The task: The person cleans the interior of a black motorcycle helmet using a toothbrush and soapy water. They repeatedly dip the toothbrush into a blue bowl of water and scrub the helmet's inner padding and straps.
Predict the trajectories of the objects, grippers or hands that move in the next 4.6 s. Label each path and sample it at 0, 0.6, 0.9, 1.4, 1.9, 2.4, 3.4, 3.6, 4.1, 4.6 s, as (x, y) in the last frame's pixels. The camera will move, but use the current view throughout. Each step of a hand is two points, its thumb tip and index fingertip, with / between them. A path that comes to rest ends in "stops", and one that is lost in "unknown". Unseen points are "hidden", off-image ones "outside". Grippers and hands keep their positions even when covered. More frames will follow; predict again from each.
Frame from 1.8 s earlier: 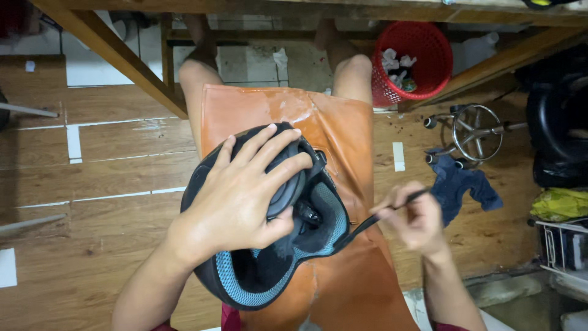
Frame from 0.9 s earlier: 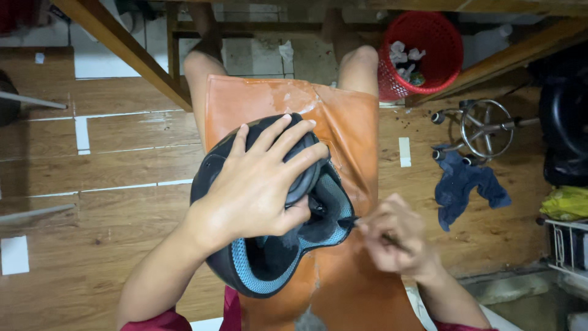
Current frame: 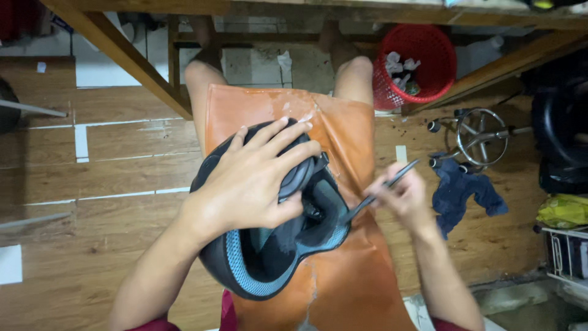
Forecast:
black motorcycle helmet: (270, 211) (266, 212) (264, 218) (261, 222) (240, 212) (255, 209) (264, 218) (264, 218) (247, 209) (246, 198)
black toothbrush: (377, 193) (345, 223) (352, 218) (416, 163) (382, 159) (349, 150) (298, 139) (284, 145) outside outside
left hand: (297, 202)/(318, 151) (271, 229)/(307, 188) (264, 239)/(301, 195) (230, 253)/(252, 213) (199, 199)/(201, 160) (173, 217)/(197, 184) (107, 190)/(135, 183) (195, 76)/(235, 76) (163, 183)/(242, 121) (185, 160)/(234, 111)
right hand: (372, 188)/(390, 183) (341, 215)/(358, 203) (342, 215)/(361, 206) (425, 168)/(429, 165) (395, 174)/(393, 160) (366, 153)/(358, 148) (311, 120)/(305, 128) (294, 127)/(283, 136) outside outside

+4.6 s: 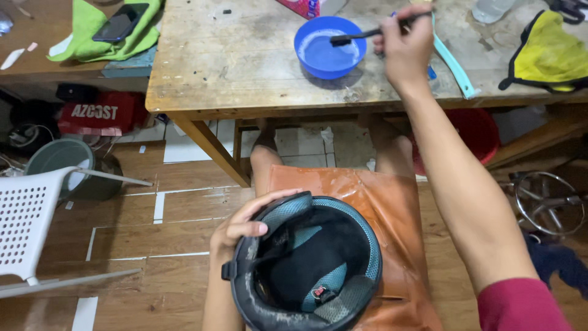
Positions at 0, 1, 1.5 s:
black motorcycle helmet: (305, 264) (336, 273) (336, 271)
black toothbrush: (379, 31) (386, 200) (369, 200)
left hand: (264, 232)/(297, 193) (306, 238)/(337, 198) (308, 234)/(337, 195)
right hand: (388, 18)/(401, 17) (399, 198)/(422, 198) (367, 203)/(390, 197)

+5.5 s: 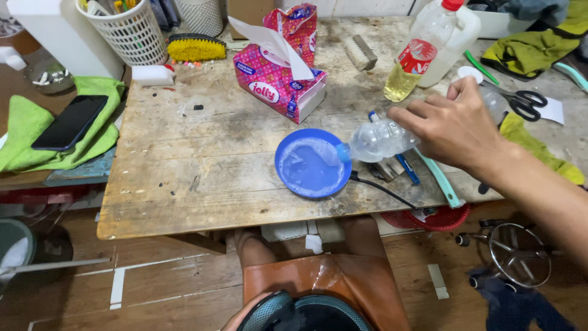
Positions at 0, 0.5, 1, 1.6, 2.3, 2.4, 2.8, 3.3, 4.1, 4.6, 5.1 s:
black motorcycle helmet: hidden hidden (304, 328) outside outside outside outside outside outside outside outside
black toothbrush: (382, 189) (382, 189) (382, 189) (403, 179) (344, 159) (353, 182) outside outside outside outside outside
clear plastic water bottle with blue cap: (413, 129) (518, 79) (461, 123) stops
right hand: (423, 124)/(389, 110) (483, 84)/(526, 66) (481, 123)/(522, 110) (416, 192)/(402, 174) (348, 158)/(348, 157) (356, 187)/(362, 185) outside outside outside outside (339, 330)/(342, 323)

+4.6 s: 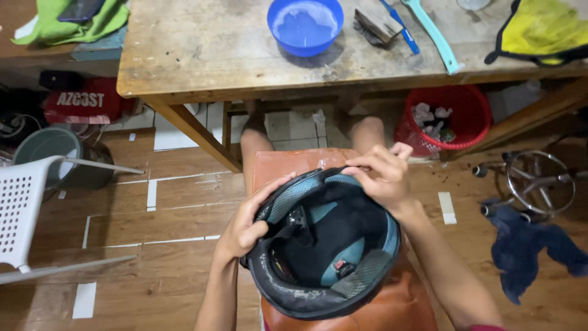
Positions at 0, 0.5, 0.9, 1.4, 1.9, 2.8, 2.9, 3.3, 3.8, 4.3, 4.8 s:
black motorcycle helmet: (322, 244) (322, 236) (321, 232) (324, 237) (321, 234) (346, 242) (346, 243) (350, 245) (350, 240) (347, 242) (320, 247)
black toothbrush: (354, 167) (337, 169) (354, 161) (348, 172) (341, 167) (344, 171) (353, 164) (331, 181) (335, 175) (350, 160) (378, 169)
left hand: (268, 231)/(292, 180) (271, 212)/(292, 167) (273, 209)/(295, 165) (277, 214)/(296, 169) (274, 214)/(295, 168) (294, 229)/(311, 173) (295, 233)/(314, 174) (298, 230)/(321, 169) (297, 226)/(315, 164) (295, 228)/(311, 167) (268, 258)/(263, 199)
right hand: (337, 172)/(342, 168) (322, 168)/(326, 164) (337, 165)/(342, 160) (340, 172)/(344, 167) (332, 168)/(337, 164) (341, 171)/(347, 169) (343, 170)/(350, 167) (328, 191)/(337, 184) (333, 185)/(339, 185) (346, 164)/(361, 165) (362, 174)/(368, 171)

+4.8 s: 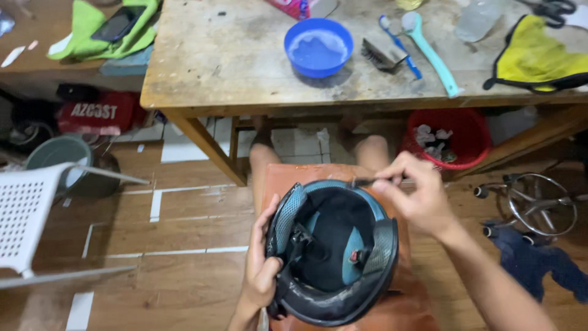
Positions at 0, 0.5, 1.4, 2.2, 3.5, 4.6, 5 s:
black motorcycle helmet: (331, 253) (321, 261) (339, 209) (344, 229) (365, 250) (361, 248) (361, 247)
black toothbrush: (386, 179) (365, 267) (355, 39) (345, 168) (378, 183) (376, 177) (369, 179)
left hand: (280, 263)/(276, 206) (268, 210)/(287, 198) (304, 229)/(297, 173) (307, 182)/(333, 162) (319, 228)/(344, 174) (316, 227)/(341, 175) (312, 225)/(338, 173)
right hand: (371, 184)/(376, 181) (337, 280)/(340, 271) (350, 45)/(340, 42) (323, 181)/(325, 183) (357, 206)/(350, 199) (354, 199)/(352, 191) (358, 191)/(350, 182)

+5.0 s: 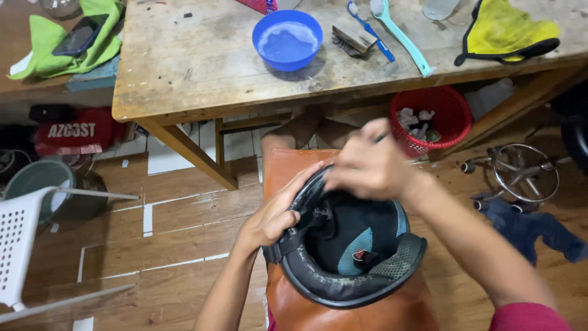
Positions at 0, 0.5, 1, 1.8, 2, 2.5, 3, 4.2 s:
black motorcycle helmet: (349, 237) (311, 238) (310, 235) (332, 231) (340, 232) (340, 233) (340, 233) (338, 225)
black toothbrush: (349, 168) (402, 121) (323, 30) (343, 158) (349, 176) (357, 165) (351, 172) (345, 164)
left hand: (299, 221)/(320, 166) (247, 226)/(266, 176) (248, 224)/(271, 174) (287, 215)/(304, 163) (295, 213)/(312, 162) (296, 214)/(315, 162) (294, 214)/(316, 161) (292, 210)/(314, 159)
right hand: (338, 182)/(331, 173) (400, 119)/(397, 115) (321, 34)/(322, 26) (341, 151)/(343, 146) (333, 172)/(334, 169) (356, 168)/(351, 168) (349, 171)/(348, 172) (336, 163)/(331, 164)

